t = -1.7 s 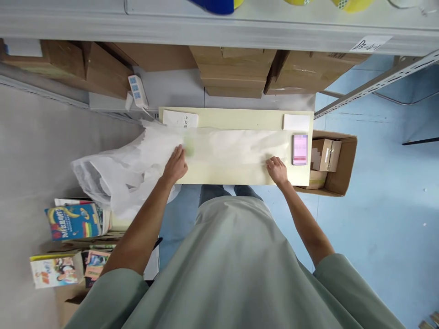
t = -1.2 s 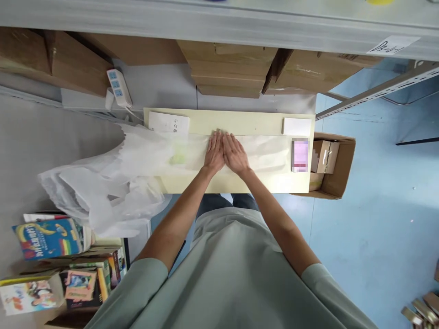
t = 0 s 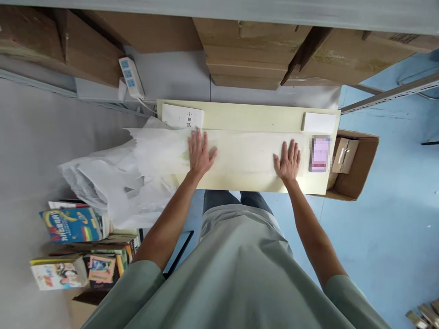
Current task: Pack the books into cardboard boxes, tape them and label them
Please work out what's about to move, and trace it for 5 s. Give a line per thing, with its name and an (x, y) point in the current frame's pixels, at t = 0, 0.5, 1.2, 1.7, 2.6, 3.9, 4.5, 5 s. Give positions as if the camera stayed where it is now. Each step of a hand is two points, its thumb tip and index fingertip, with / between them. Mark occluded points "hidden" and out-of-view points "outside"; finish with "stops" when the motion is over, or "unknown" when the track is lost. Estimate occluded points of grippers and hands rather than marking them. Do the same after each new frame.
white picture book with green illustration: (181, 131) (181, 131) (187, 135) (182, 131) (245, 142) (257, 154) stops
white foam wrapping strip: (244, 153) (237, 155) (243, 154) (247, 157) (261, 176) (235, 153) (233, 154) (229, 154)
left hand: (217, 150)/(206, 133) (196, 152)/(185, 137) (187, 113)/(171, 102) (176, 109)/(167, 104) (233, 132)/(212, 121) (246, 154)/(241, 145) (248, 163)/(239, 158) (254, 163)/(242, 155)
right hand: (275, 156)/(284, 142) (279, 158)/(288, 144) (189, 159)/(190, 155) (189, 158)/(193, 157) (271, 161)/(276, 146) (298, 165)/(297, 165) (263, 170)/(261, 171) (268, 162)/(264, 160)

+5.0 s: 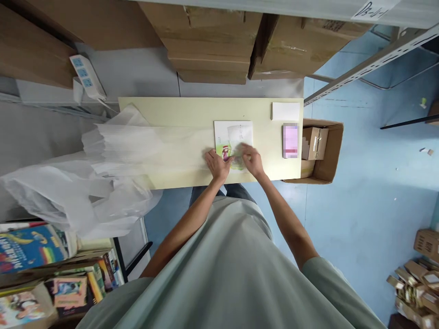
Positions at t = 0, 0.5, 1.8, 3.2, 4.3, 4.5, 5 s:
white picture book with green illustration: (233, 144) (234, 145) (196, 150) (241, 149) (217, 150) stops
white foam wrapping strip: (203, 148) (206, 147) (186, 151) (232, 151) (218, 155) (217, 156) (215, 153)
loose length of white foam wrap: (123, 146) (123, 146) (123, 146) (123, 146) (134, 138) (133, 139) (128, 138)
left hand: (231, 155)/(218, 149) (231, 160)/(233, 150) (198, 173)/(204, 178) (227, 161)/(226, 152) (196, 167)/(198, 149) (195, 163)/(185, 151) (199, 162)/(198, 162)
right hand: (243, 153)/(240, 151) (244, 129)/(250, 136) (190, 136)/(189, 122) (254, 155)/(256, 156) (199, 164)/(195, 153) (225, 159)/(227, 148) (231, 161)/(233, 154)

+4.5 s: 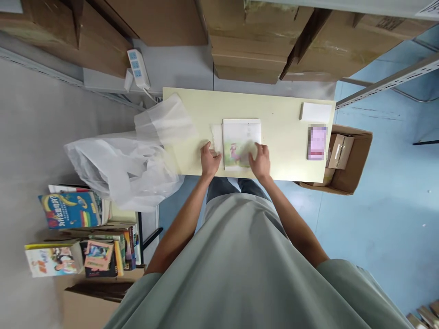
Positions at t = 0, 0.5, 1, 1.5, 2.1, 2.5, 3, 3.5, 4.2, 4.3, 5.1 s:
white picture book with green illustration: (242, 144) (239, 143) (206, 121) (206, 120) (199, 117) (202, 121) stops
white foam wrapping strip: (242, 149) (240, 147) (208, 127) (208, 125) (200, 122) (203, 126) stops
loose length of white foam wrap: (168, 125) (164, 124) (151, 117) (144, 116) (128, 169) (135, 173) stops
brown cardboard box with white labels: (73, 286) (73, 286) (73, 286) (73, 286) (73, 286) (73, 286) (73, 286) (73, 286) (73, 286) (73, 286) (111, 296)
stack of small flat cardboard pieces: (93, 306) (93, 306) (93, 306) (93, 306) (93, 306) (93, 306) (93, 306) (93, 306) (100, 315) (100, 317) (98, 322)
left hand: (219, 154)/(211, 142) (223, 154)/(222, 154) (190, 134)/(188, 130) (160, 124)/(156, 120) (130, 179)/(131, 180) (97, 229)/(100, 218) (105, 312)/(105, 303) outside (127, 315)/(116, 315) (125, 316)/(117, 315) (126, 323)/(129, 319)
right hand: (249, 153)/(251, 143) (253, 156)/(256, 150) (224, 135)/(226, 127) (219, 132)/(225, 126) (210, 134)/(218, 123) (144, 176)/(147, 160) (71, 299)/(68, 281) (116, 305)/(122, 298) (145, 285)/(147, 277) (144, 285)/(146, 276) (116, 312)/(121, 292)

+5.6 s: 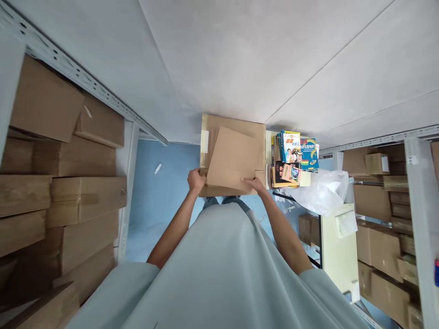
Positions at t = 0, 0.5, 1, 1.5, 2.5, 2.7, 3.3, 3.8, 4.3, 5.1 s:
brown cardboard box with white labels: (232, 155) (233, 156) (228, 155) (223, 160) (171, 168) (161, 157) (271, 185) (320, 252) (347, 274) (381, 279)
stack of small flat cardboard pieces: (232, 160) (237, 154) (258, 157) (267, 164) (251, 158) (245, 153) (244, 151) (244, 151) (244, 151) hidden
left hand: (202, 174)/(202, 170) (205, 176)/(201, 174) (200, 172)/(198, 171) (191, 174)/(191, 173) (160, 238)/(141, 220) (145, 297)/(115, 263) (253, 249)/(241, 217) (326, 223)/(328, 201) (375, 246)/(362, 223) (423, 258)/(405, 248)
right hand: (240, 179)/(243, 177) (251, 172)/(251, 172) (269, 177)/(269, 176) (277, 188)/(276, 185) (271, 184)/(268, 179) (262, 179)/(259, 172) (355, 225)/(377, 188) (381, 318)/(372, 307) outside outside

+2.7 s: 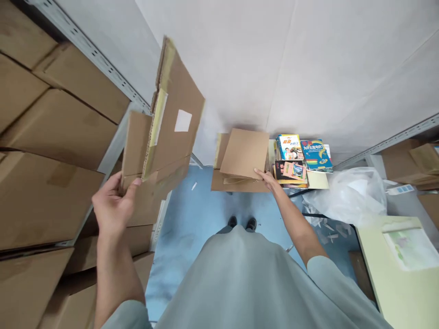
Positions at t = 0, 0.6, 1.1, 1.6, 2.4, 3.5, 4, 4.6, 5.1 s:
brown cardboard box with white labels: (167, 133) (244, 160) (335, 253) outside outside outside outside outside outside
left hand: (139, 180)/(134, 167) (195, 166)/(202, 162) (300, 191)/(305, 172) (414, 244)/(394, 217) outside outside outside outside outside
right hand: (252, 167)/(255, 166) (306, 173)/(331, 140) outside outside outside outside unknown

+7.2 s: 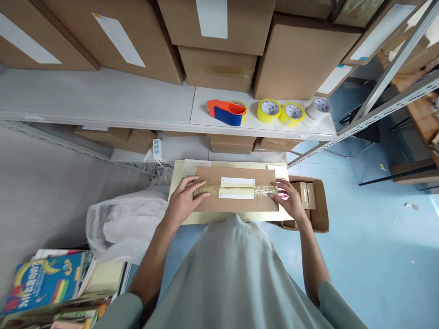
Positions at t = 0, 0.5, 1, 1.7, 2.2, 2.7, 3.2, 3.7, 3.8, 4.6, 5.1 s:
brown cardboard box with white labels: (237, 188) (235, 189) (232, 189) (233, 190) (240, 190) (243, 190) (245, 191) (241, 192) stops
orange and blue tape dispenser: (227, 112) (227, 112) (227, 112) (227, 112) (227, 112) (227, 112) (227, 112) (226, 112) (225, 110) (195, 167) (183, 189)
left hand: (209, 192)/(207, 182) (209, 193)/(208, 183) (208, 186)/(196, 177) (205, 184)/(196, 178) (204, 184)/(201, 177) (203, 184)/(203, 179) (201, 186)/(202, 180) (162, 160)/(174, 159) (154, 159)/(168, 152) (147, 165)/(161, 158) (160, 181)/(174, 185)
right hand: (270, 194)/(271, 182) (273, 191)/(270, 185) (274, 187)/(271, 182) (274, 184)/(272, 178) (268, 184)/(272, 180) (265, 185)/(272, 180) (257, 176)/(267, 171) (219, 119)/(231, 108) (217, 118)/(231, 109) (187, 186)/(199, 164) (168, 195)/(202, 191)

